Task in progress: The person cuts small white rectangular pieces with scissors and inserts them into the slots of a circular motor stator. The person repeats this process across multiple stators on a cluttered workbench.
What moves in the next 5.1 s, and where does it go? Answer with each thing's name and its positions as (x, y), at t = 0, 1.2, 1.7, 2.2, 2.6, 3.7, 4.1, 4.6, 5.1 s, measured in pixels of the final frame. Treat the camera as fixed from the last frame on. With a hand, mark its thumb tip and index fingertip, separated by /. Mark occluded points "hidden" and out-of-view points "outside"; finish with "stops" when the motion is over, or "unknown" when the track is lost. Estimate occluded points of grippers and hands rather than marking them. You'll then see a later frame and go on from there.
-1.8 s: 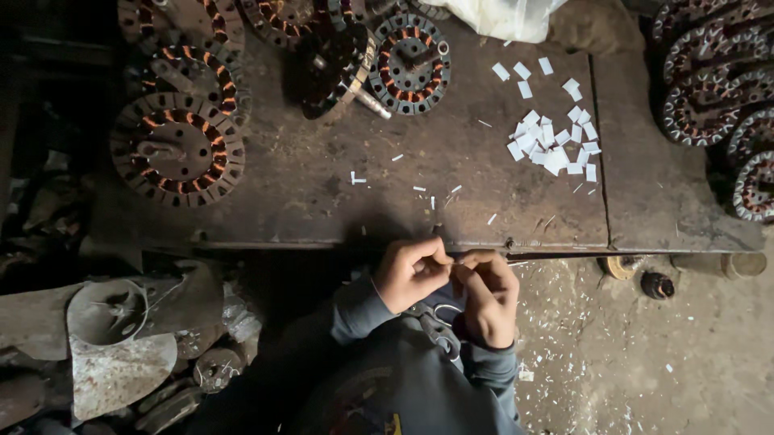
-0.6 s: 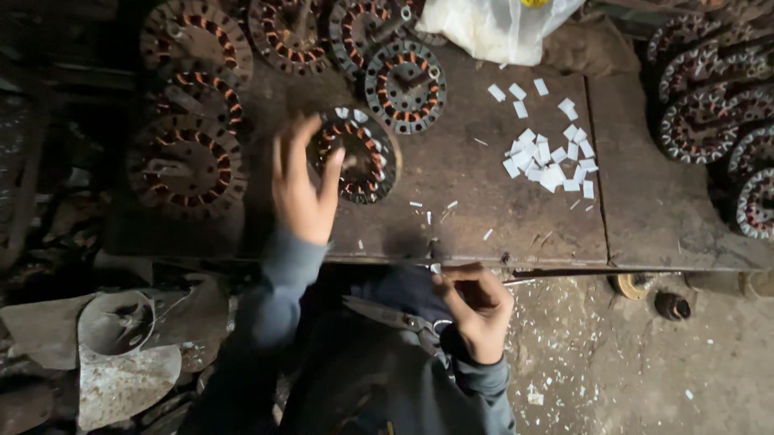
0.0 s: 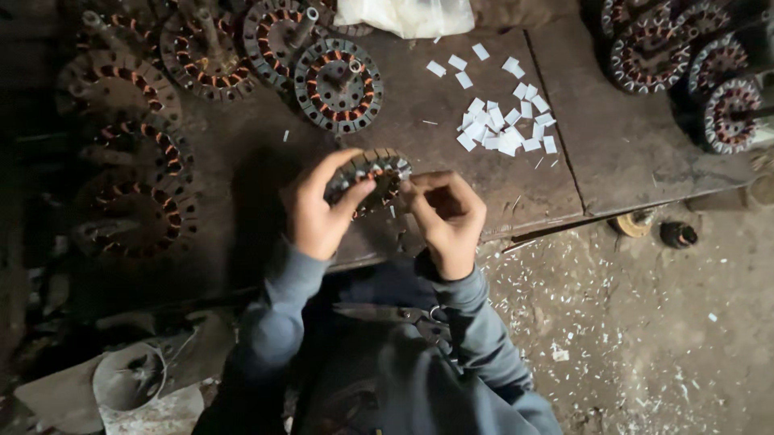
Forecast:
copper-wound motor stator: (369, 184) hidden hidden hidden (388, 230) (385, 224) (375, 210) (404, 190) (388, 198)
right hand: (408, 193)/(413, 190) (408, 204)/(406, 174) (381, 224)/(378, 208) (385, 240)/(387, 226) (413, 240)/(421, 224) (518, 154)/(526, 153) (544, 167)/(546, 161) (364, 280)/(353, 258) (358, 278)/(360, 250)

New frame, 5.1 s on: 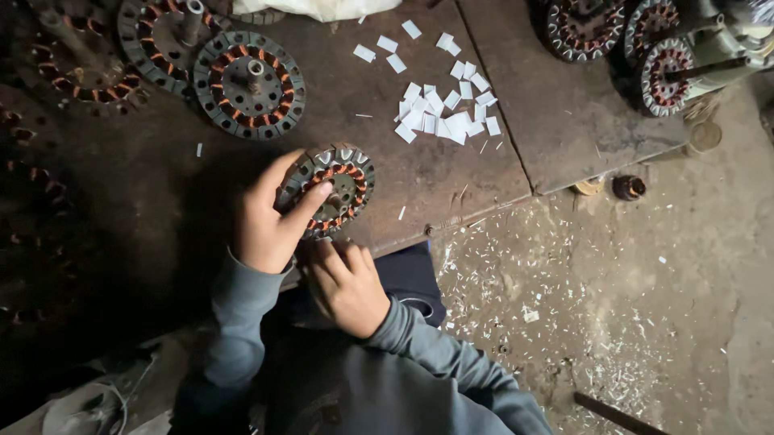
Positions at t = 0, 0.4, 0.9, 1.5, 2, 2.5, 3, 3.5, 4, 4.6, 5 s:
copper-wound motor stator: (328, 191) (333, 186) (333, 186) (333, 186) (333, 186) (333, 186) (333, 186) (333, 186) (333, 186) (317, 160) (315, 166)
large metal scissors: (411, 308) (411, 308) (411, 308) (455, 326) (420, 297) (415, 308) (395, 336) (370, 315) stops
small white insulation piece: hidden hidden hidden (408, 226) (412, 263) (390, 267) (374, 279) (334, 249) (296, 218) hidden hidden
left hand: (325, 186)/(310, 153) (316, 205)/(285, 162) (423, 130)/(420, 114) (408, 229)/(405, 219) (394, 275)/(396, 256) (386, 279)/(382, 265) (362, 290)/(362, 273) (333, 264)/(327, 262) (298, 214)/(289, 214) (258, 173)/(256, 150) (256, 180)/(254, 152)
right hand: (310, 277)/(306, 250) (379, 259)/(383, 242) (427, 332)/(422, 311) (454, 353)/(462, 344) (393, 339)/(415, 304) (410, 337)/(424, 343) (413, 340)/(405, 317) (348, 255)/(344, 249) (300, 223)/(292, 202) (278, 170)/(271, 145) (284, 190)/(272, 147)

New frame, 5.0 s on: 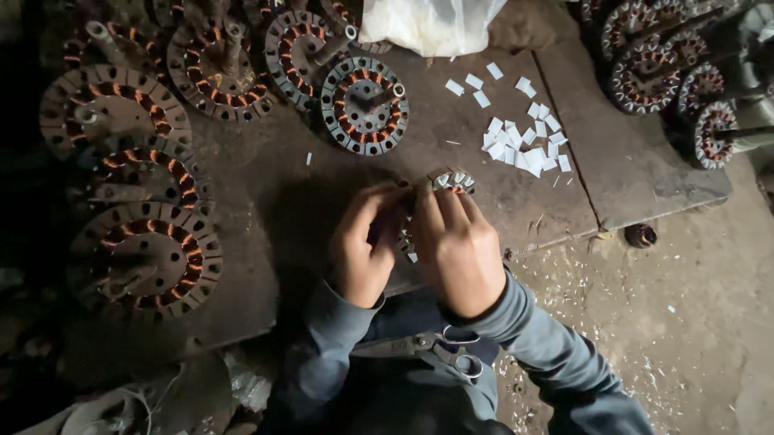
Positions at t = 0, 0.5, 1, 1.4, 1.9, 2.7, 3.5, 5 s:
copper-wound motor stator: (433, 205) (431, 216) (430, 223) (435, 236) stops
large metal scissors: (421, 343) (421, 343) (421, 343) (421, 343) (421, 343) hidden (444, 335) (414, 339)
small white insulation piece: hidden hidden hidden hidden hidden (526, 276) (445, 286) (344, 420)
left hand: (392, 214)/(401, 190) (398, 215)/(400, 195) (416, 209)/(405, 194) (423, 217)/(416, 205) (542, 235)/(548, 213) (520, 259)/(533, 252) (455, 298)/(456, 279) (349, 433)/(335, 424)
right hand: (421, 228)/(423, 188) (421, 224)/(427, 181) (427, 203)/(428, 185) (447, 222)/(454, 198) (466, 389)/(466, 368) (467, 389)/(466, 374) (456, 397)/(451, 379) (448, 402)/(454, 396)

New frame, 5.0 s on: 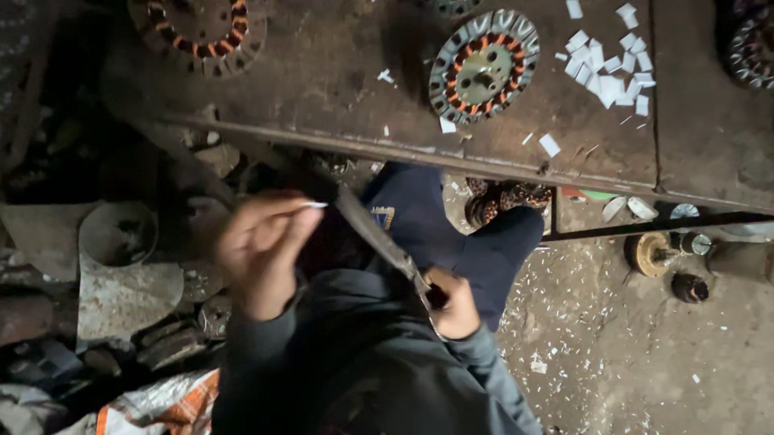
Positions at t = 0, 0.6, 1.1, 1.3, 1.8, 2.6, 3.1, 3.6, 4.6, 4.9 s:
copper-wound motor stator: (484, 68) (484, 68) (484, 68) (484, 68) (491, 14) (487, 22) (484, 35) (487, 61) stops
large metal scissors: (405, 263) (416, 284) (416, 284) (416, 284) (416, 284) (416, 284) (416, 284) (416, 284) (438, 257) (410, 218)
small white insulation piece: (316, 204) (447, 241) (435, 189) (436, 170) hidden hidden outside hidden hidden hidden
small white insulation piece: (549, 145) (549, 145) (549, 145) (549, 145) (549, 145) (549, 145) (549, 145) (549, 145) (337, 162) (391, 171)
left hand: (315, 219)/(306, 203) (436, 246)/(441, 235) (433, 201)/(422, 204) (430, 175)/(416, 177) (432, 29)/(430, 1) (435, 48)/(434, 22) (453, 29)/(440, 19) (482, 88)/(481, 69) (346, 152)/(341, 128) (377, 167)/(375, 154)
right hand: (417, 297)/(425, 293) (451, 258)/(450, 249) (444, 193)/(442, 193) (441, 179)/(441, 170) (466, 13)/outside (456, 8)/outside (464, 7)/outside (468, 225)/(468, 205) (435, 291)/(444, 277) (402, 266)/(409, 226)

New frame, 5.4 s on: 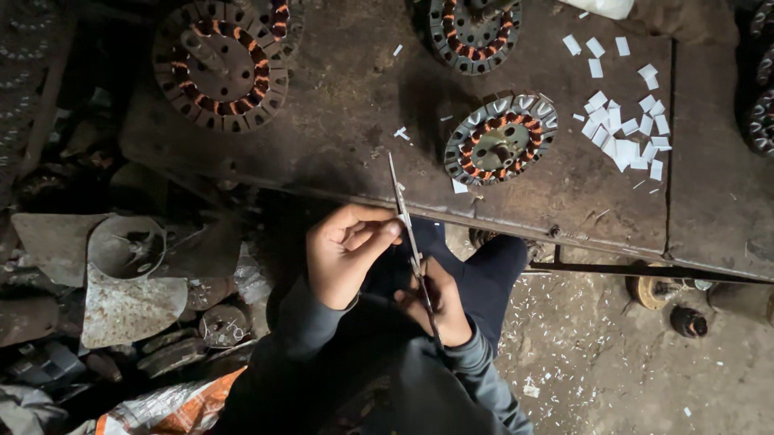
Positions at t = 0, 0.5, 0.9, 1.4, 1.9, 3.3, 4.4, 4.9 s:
large metal scissors: (415, 257) (412, 291) (422, 308) (422, 308) (422, 308) (422, 308) (422, 308) (468, 355)
small white insulation piece: (402, 219) (361, 208) (444, 242) (459, 250) (446, 222) (465, 128) hidden hidden
left hand: (393, 230)/(391, 217) (360, 216)/(354, 204) (430, 249)/(433, 238) (453, 258)/(448, 256) (445, 217)/(430, 215) (466, 146)/(458, 121) (616, 227)/(637, 204) (581, 223)/(588, 199)
right hand: (399, 296)/(419, 289) (421, 319)/(433, 316) (464, 306)/(456, 283) (468, 262)/(467, 256) (458, 233)/(463, 213) (481, 131)/(490, 84) (456, 361)/(459, 330) (487, 380)/(489, 363)

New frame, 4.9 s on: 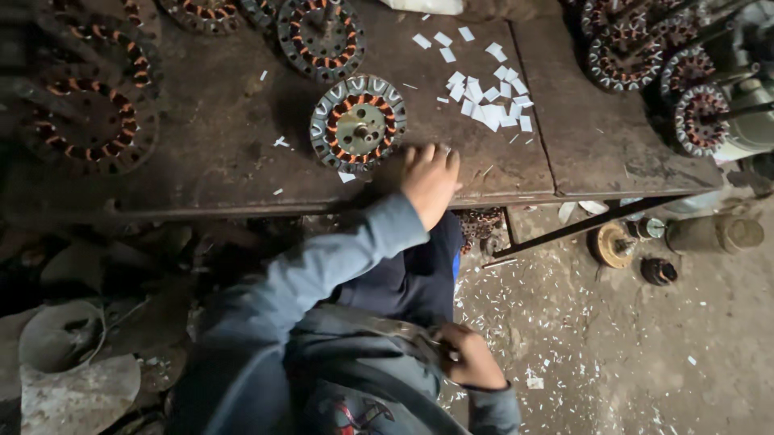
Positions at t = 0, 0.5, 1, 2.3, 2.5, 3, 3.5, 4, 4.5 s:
copper-wound motor stator: (358, 123) (358, 123) (358, 123) (358, 123) (358, 123) (358, 123) (358, 123) (344, 124) (337, 123)
large metal scissors: (411, 335) (449, 294) (382, 262) (347, 322) (345, 309) stops
small white insulation piece: (445, 149) (425, 189) (355, 210) (274, 207) (357, 241) (350, 232) (332, 211) (338, 155) hidden
left hand: (456, 175)/(455, 154) (419, 195)/(428, 182) (350, 222)/(351, 204) (263, 219)/(263, 201) (344, 244)/(348, 234) (348, 243)/(341, 244) (320, 203)/(313, 193) (300, 112)/(292, 86) (297, 133)/(287, 105)
right hand: (440, 354)/(436, 336) (423, 330)/(430, 318) (355, 296)/(379, 278) (381, 342)/(369, 318) (366, 270)/(368, 252) (356, 239)/(355, 236) (340, 222)/(347, 211) (343, 161)/(353, 157) (313, 87)/(320, 80)

